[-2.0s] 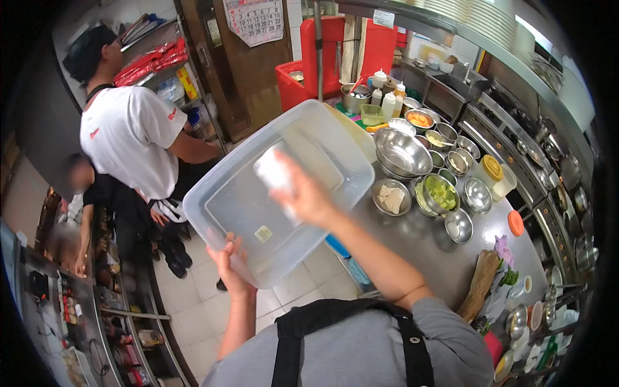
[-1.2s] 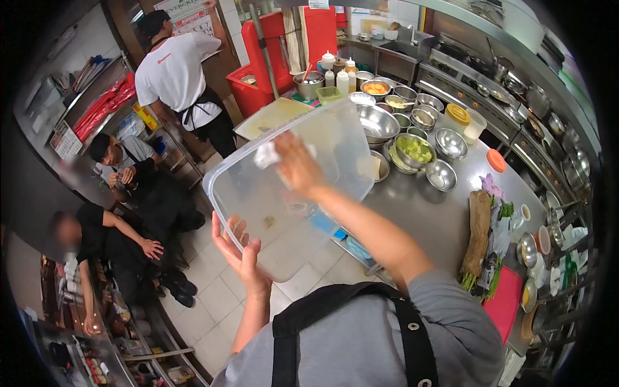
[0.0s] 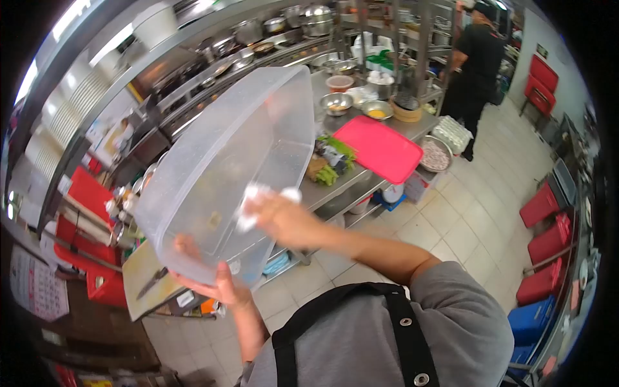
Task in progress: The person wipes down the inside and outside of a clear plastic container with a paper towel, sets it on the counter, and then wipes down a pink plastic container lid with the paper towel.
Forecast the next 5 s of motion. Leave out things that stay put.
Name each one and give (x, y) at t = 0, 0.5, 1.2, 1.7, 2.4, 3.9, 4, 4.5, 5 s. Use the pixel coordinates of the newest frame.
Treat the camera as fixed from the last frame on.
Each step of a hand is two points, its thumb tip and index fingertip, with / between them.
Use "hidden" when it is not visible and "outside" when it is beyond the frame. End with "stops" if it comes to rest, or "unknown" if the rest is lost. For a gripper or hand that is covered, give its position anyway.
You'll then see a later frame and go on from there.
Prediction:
clear plastic container: (235, 179) (404, 176) (436, 210) (410, 293) outside outside outside outside outside
white paper towel: (256, 203) (334, 185) (455, 252) (383, 334) outside outside outside outside outside
left hand: (221, 262)/(169, 252) (350, 219)/(316, 192) (362, 219)/(354, 171) (359, 239)/(368, 224) outside outside outside outside (308, 349)/(325, 358)
right hand: (261, 222)/(249, 209) (342, 194)/(323, 184) (441, 260)/(443, 255) (377, 346)/(385, 340) outside outside outside outside outside

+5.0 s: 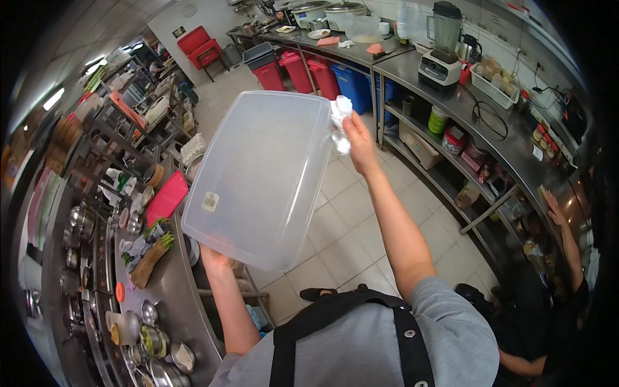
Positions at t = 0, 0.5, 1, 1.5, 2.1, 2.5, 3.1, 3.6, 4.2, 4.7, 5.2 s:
clear plastic container: (259, 177) (254, 166) (304, 193) (290, 219) (251, 180) (252, 170) (307, 186) (307, 229) (316, 234) stops
white paper towel: (340, 121) (294, 156) (274, 185) (272, 170) (350, 114) (309, 199) (366, 185) (341, 192) (302, 169) (304, 153) (288, 167)
left hand: (203, 222)/(215, 213) (199, 207)/(209, 193) (236, 186)/(252, 172) (218, 229)/(243, 225) (156, 244)/(178, 208) (266, 197)/(263, 199) (325, 263)/(334, 253) (232, 159)/(243, 153) (254, 162)/(273, 160) (249, 163)/(267, 163) (253, 164)/(252, 145)
right hand: (346, 119)/(337, 108) (297, 183)/(296, 153) (296, 213)/(273, 194) (290, 187)/(277, 168) (355, 128)/(349, 113) (315, 195)/(303, 189) (358, 167)/(356, 164) (334, 179)/(334, 182) (301, 168)/(306, 158) (304, 154)/(311, 140) (275, 149)/(276, 151)

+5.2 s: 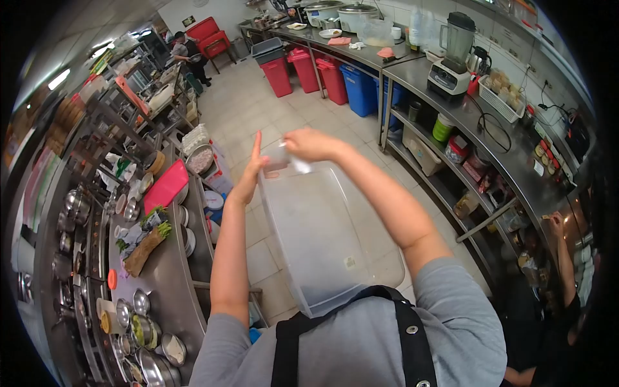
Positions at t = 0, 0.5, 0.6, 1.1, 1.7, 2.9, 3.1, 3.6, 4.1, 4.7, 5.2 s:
clear plastic container: (324, 232) (320, 222) (318, 223) (312, 227) (301, 219) (325, 220) (321, 218) (345, 230) (376, 236) (386, 232) (416, 231)
white paper towel: (298, 163) (333, 166) (343, 191) (325, 301) (251, 241) (266, 177) (277, 228) (353, 196) (399, 173) (375, 290) (395, 147)
left hand: (264, 156)/(262, 138) (262, 151)/(281, 148) (260, 154)/(278, 151) (253, 165)/(269, 163) (222, 168)/(253, 154) (241, 153)/(276, 139) (247, 152)/(278, 138) (284, 144)/(314, 138) (347, 136)/(365, 135) (357, 136)/(378, 139) (405, 127)/(426, 135)
right hand: (287, 143)/(286, 145) (336, 181)/(332, 173) (347, 206)/(344, 200) (339, 297)/(325, 299) (260, 249)/(245, 240) (269, 182)/(265, 170) (282, 226)/(274, 216) (358, 200)/(355, 196) (409, 181)/(406, 179) (374, 283)/(369, 278) (402, 161)/(399, 155)

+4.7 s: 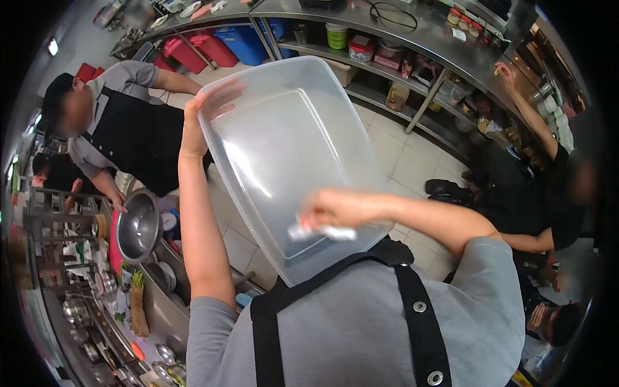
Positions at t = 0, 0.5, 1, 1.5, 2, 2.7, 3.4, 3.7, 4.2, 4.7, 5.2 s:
clear plastic container: (293, 166) (321, 149) (319, 147) (320, 148) (312, 145) (265, 103) (265, 72) (276, 49) (304, 29) (308, 16) (300, 19)
white paper towel: (317, 232) (254, 76) (280, 75) (362, 216) (363, 169) (288, 82) (248, 22) (260, 21) outside outside outside
left hand: (198, 93)/(234, 79) (237, 50)/(280, 44) (222, 61)/(266, 46) (250, 50)/(277, 48) (240, 56)/(264, 55) (189, 64)/(209, 70) (213, 74)/(219, 85) (227, 55)/(226, 78) (253, 29)/(259, 47) (241, 25)/(251, 30) (249, 48)/(257, 46)
right hand: (311, 225)/(304, 222) (269, 85)/(264, 81) (300, 94)/(293, 91) (368, 189)/(368, 188) (378, 179)/(373, 176) (299, 88)/(286, 87) (260, 30)/(252, 29) (280, 25)/(266, 21) (313, 0)/outside outside outside

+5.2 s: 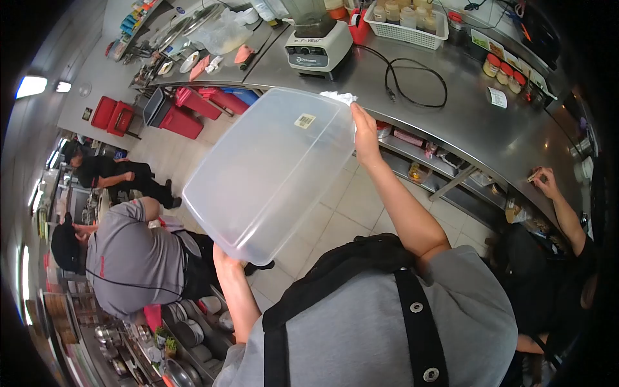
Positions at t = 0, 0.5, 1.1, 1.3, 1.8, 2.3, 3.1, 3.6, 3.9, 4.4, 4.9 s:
clear plastic container: (271, 172) (265, 173) (258, 179) (252, 183) (243, 189) (244, 187) (233, 197) (209, 209) (225, 214) (205, 221) (203, 217)
white paper towel: (341, 99) (269, 170) (247, 206) (275, 155) (263, 166) (233, 210) (240, 208) (249, 236) (227, 215) (233, 224) (235, 225)
left hand: (220, 222)/(229, 213) (218, 225)/(232, 205) (213, 236)/(224, 218) (208, 240)/(219, 222) (200, 245)/(211, 225) (203, 242)/(213, 223) (192, 253)/(202, 236) (177, 262)/(199, 258) (191, 255)/(219, 252) (179, 260)/(205, 258) (177, 261)/(202, 257)
right hand: (355, 106)/(343, 105) (281, 200)/(270, 175) (262, 207)/(256, 204) (286, 168)/(276, 165) (278, 172)/(268, 172) (248, 211)/(242, 209) (244, 215)/(241, 208) (240, 244)/(242, 236) (208, 217)/(213, 206) (213, 223)/(218, 216) (226, 227)/(227, 220)

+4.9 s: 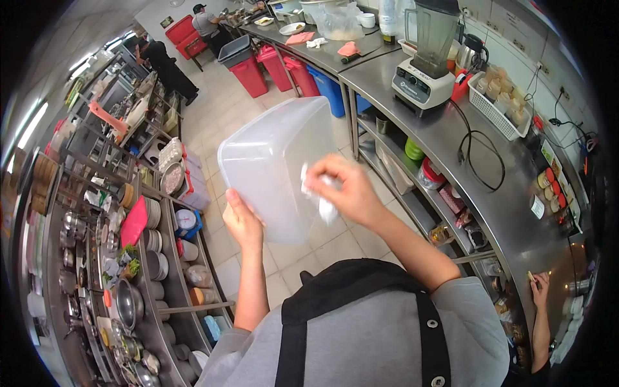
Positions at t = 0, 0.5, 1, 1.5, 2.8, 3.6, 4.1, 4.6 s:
clear plastic container: (279, 166) (306, 191) (316, 194) (301, 182) (298, 171) (295, 172) (299, 182) (305, 189)
white paper towel: (319, 191) (317, 148) (319, 157) (369, 107) (333, 113) (297, 143) (321, 125) (289, 151)
left hand: (226, 193)/(251, 203) (241, 192)/(262, 219) (244, 190)/(274, 205) (207, 206)/(230, 187) (225, 191)/(243, 173) (241, 178)/(265, 197) (234, 182)/(253, 177) (236, 189)/(262, 188)
right hand: (310, 187)/(312, 181) (333, 163)/(322, 158) (337, 169)/(325, 168) (380, 117)/(373, 111) (343, 120)/(336, 114) (296, 139)/(290, 135) (330, 112)/(325, 101) (287, 148)/(279, 134)

